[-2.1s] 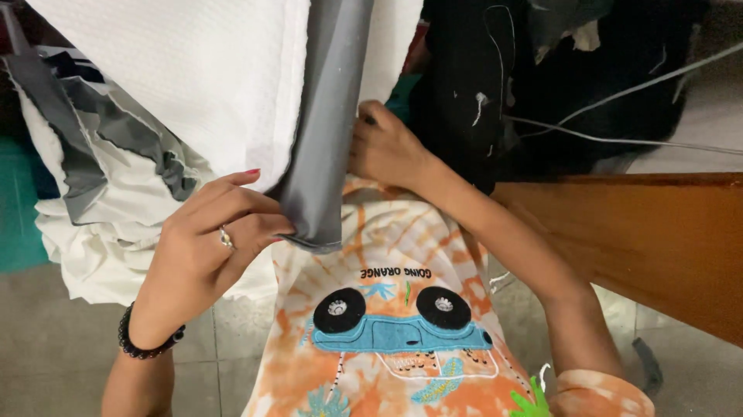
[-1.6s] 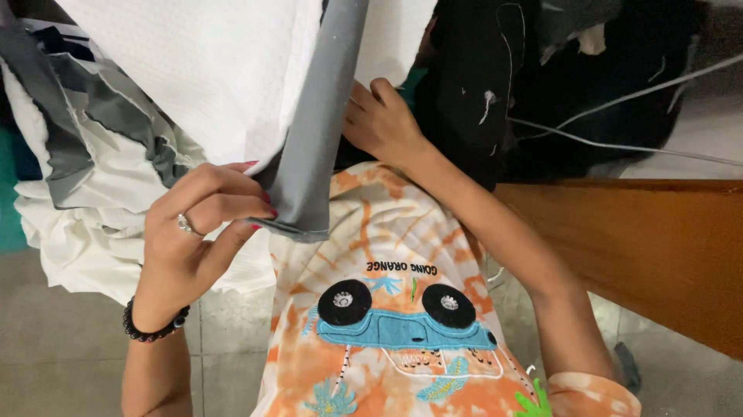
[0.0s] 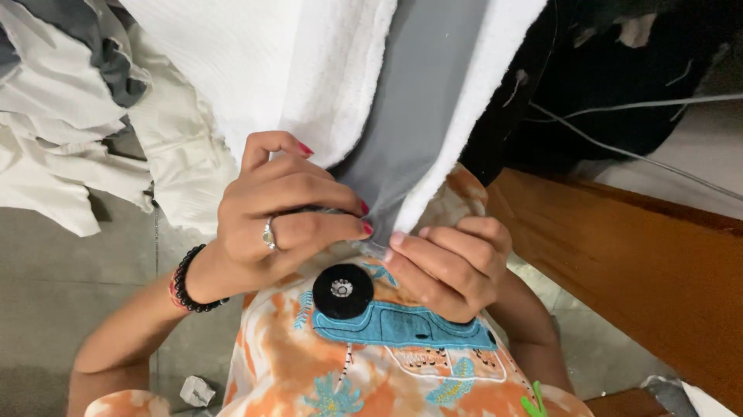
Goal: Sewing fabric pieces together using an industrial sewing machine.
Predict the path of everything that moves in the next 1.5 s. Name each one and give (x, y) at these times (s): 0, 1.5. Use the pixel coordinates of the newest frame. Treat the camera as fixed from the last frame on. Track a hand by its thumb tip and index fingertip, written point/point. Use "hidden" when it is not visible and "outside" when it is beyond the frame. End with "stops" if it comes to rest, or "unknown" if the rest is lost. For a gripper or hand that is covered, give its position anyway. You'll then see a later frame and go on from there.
white quilted fabric with grey border: (337, 81) outside
left hand: (350, 231)/(359, 228) outside
right hand: (384, 257)/(387, 256) (345, 239)/(335, 232)

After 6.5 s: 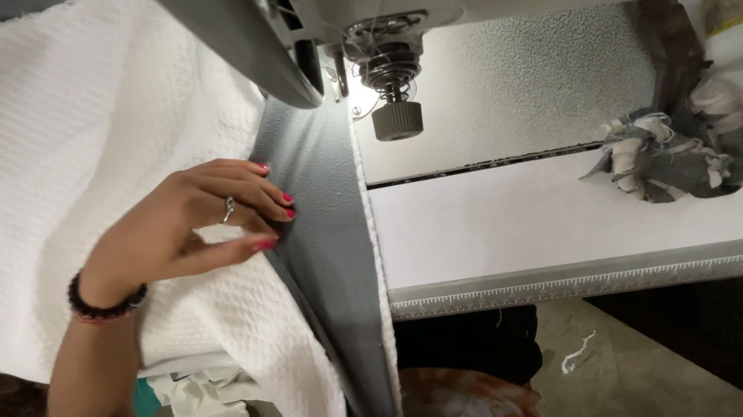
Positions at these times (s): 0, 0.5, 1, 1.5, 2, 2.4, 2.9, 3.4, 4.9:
white quilted fabric with grey border: (186, 174) (183, 211) (186, 202) (217, 237) (203, 265) (208, 253) (230, 241) (226, 226) (210, 239)
left hand: (270, 263)/(277, 249) (313, 233)/(315, 153) (309, 174)/(301, 116) (287, 169)/(301, 143) (325, 316)/(328, 309) (354, 260)/(380, 247) (356, 241)/(370, 226) (358, 260)/(365, 254) (286, 286)/(298, 271)

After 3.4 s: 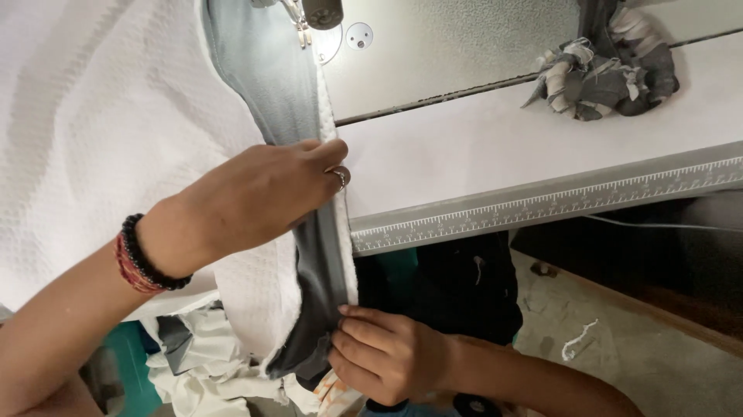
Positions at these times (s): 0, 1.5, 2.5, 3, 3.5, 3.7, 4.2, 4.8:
white quilted fabric with grey border: (180, 145) (168, 161) (169, 159) (154, 135) (138, 132) (133, 131) (137, 113) (127, 125)
left hand: (309, 188)/(316, 184) (244, 216)/(257, 204) (320, 233)/(306, 138) (325, 229)/(308, 129) (313, 185)/(260, 59) (311, 163)/(261, 39) (310, 106)/(247, 54) (283, 114)/(251, 40)
right hand: (337, 365)/(338, 349) (325, 374)/(323, 378) (329, 369)/(331, 357) (339, 351)/(334, 340) (315, 319)/(314, 306) (307, 303)/(309, 282) (305, 219)/(299, 206) (319, 200)/(307, 188)

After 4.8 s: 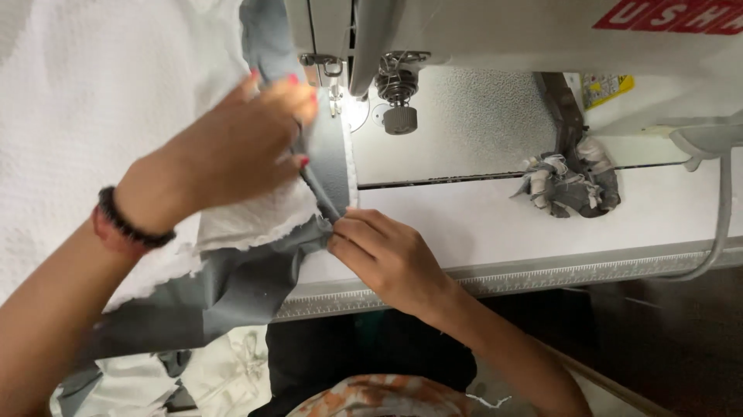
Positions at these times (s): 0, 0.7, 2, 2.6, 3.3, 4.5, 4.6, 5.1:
white quilted fabric with grey border: (163, 162) (156, 191) (147, 197) (178, 192) (201, 190) (187, 202) (179, 201) (175, 204)
left hand: (312, 168)/(294, 98) (330, 249)/(337, 228) (322, 236)/(324, 232) (324, 260)/(317, 199) (320, 243)/(325, 232) (318, 239)/(321, 231) (318, 240)/(321, 231) (331, 248)/(329, 232)
right hand: (340, 254)/(333, 243) (374, 166)/(359, 153) (350, 119)/(339, 120) (337, 160)/(335, 155) (349, 179)/(346, 173) (352, 245)/(344, 241) stops

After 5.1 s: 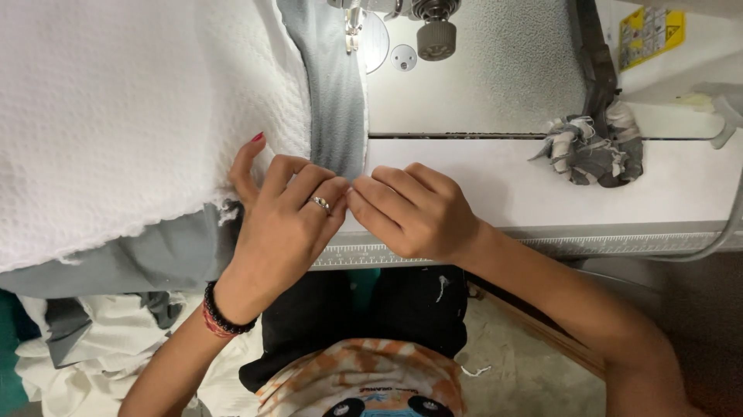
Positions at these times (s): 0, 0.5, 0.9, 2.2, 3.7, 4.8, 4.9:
white quilted fabric with grey border: (174, 133) (160, 123) (166, 111) (97, 112) (136, 133) (109, 132) (115, 134)
scissors with cloth-wrapped handles: (596, 110) (596, 110) (596, 110) (596, 110) (529, 215) (549, 77) (549, 77)
left hand: (340, 201)/(341, 183) (304, 166)/(330, 145) (307, 166)/(318, 147) (333, 178)/(302, 57) (334, 131)/(316, 104) (289, 146)/(273, 81) (290, 147)/(272, 81)
right hand: (362, 202)/(359, 194) (363, 212)/(354, 204) (368, 209)/(359, 202) outside (519, 268)/(526, 246) (517, 243)/(537, 240) (721, 341)/outside

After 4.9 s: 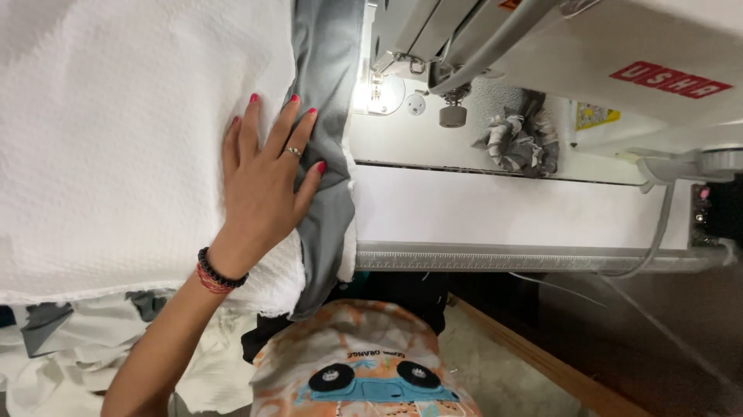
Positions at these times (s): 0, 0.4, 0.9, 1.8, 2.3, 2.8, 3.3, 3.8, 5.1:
white quilted fabric with grey border: (174, 151) (191, 165) (188, 153) (199, 95) (199, 92) (209, 84) (171, 18) (198, 141) (219, 150)
left hand: (312, 168)/(305, 116) (349, 222)/(338, 179) (321, 204)/(325, 192) (302, 190)/(297, 187) (320, 207)/(311, 196) (291, 167)/(275, 176) (251, 128)/(241, 151) (322, 196)/(344, 141) (357, 134)/(362, 60)
right hand: (630, 336)/(649, 334) (425, 252)/(428, 242) (338, 209)/(348, 204) (345, 210)/(355, 212) (341, 197)/(353, 193) (365, 227)/(381, 223) (365, 221)/(383, 216) (374, 179)/(381, 135) (402, 178)/(372, 122)

